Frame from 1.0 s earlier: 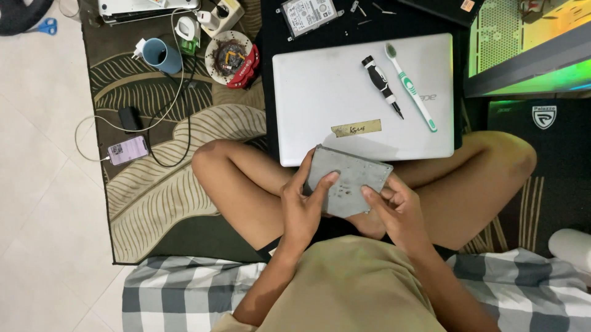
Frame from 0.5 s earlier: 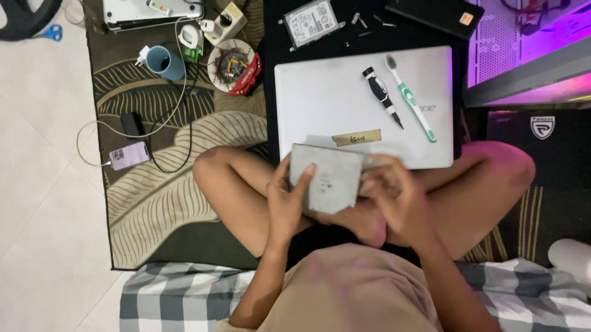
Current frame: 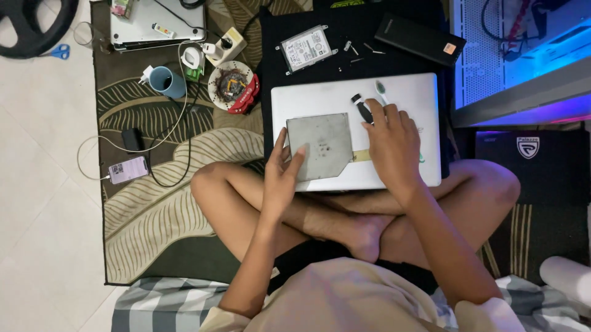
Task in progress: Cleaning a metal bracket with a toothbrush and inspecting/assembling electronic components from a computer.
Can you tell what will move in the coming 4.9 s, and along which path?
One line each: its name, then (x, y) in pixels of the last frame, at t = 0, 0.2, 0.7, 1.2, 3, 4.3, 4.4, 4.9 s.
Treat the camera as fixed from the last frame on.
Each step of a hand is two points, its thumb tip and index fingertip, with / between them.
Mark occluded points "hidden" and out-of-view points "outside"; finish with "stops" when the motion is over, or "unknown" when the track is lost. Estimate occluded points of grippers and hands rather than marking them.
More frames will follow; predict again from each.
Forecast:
gray metal optical drive: (320, 147) (325, 141) (331, 135) stops
black and white screwdriver: (368, 115) (374, 113) (397, 121) (399, 120) (416, 213) (394, 147) (384, 146) (374, 145)
left hand: (300, 150)/(283, 130) (311, 148)/(289, 126) (316, 146)/(288, 118) (331, 77)/(330, 70) (345, 187)/(351, 191) (311, 143)/(302, 128) (318, 135)/(303, 111) (339, 135)/(321, 106)
right hand: (367, 122)/(370, 100) (372, 125)/(397, 90) (390, 127)/(431, 97) (393, 126)/(436, 99) (465, 223)/(372, 198) (381, 155)/(418, 136) (380, 154)/(408, 131) (373, 152)/(389, 131)

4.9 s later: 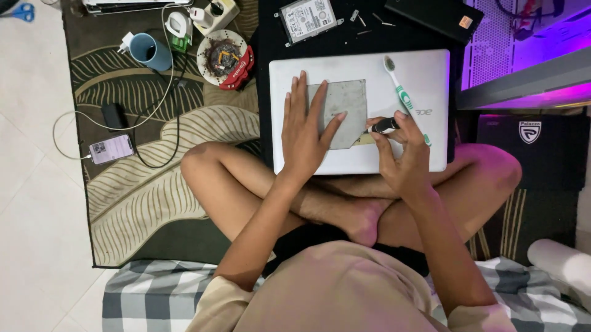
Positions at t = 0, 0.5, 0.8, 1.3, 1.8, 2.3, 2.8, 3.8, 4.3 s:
left hand: (344, 115)/(326, 82) (343, 114)/(324, 81) (344, 115)/(324, 82) (345, 114)/(325, 81) (345, 114)/(326, 82) (345, 114)/(326, 82) (345, 114)/(326, 82) (341, 104)/(331, 76) (344, 41)/(344, 36)
right hand: (379, 134)/(400, 111) (377, 138)/(396, 114) (375, 137)/(388, 116) (369, 136)/(380, 109) (369, 134)/(382, 110) (365, 136)/(386, 110) (374, 135)/(388, 113) (372, 135)/(383, 120) (375, 136)/(387, 121)

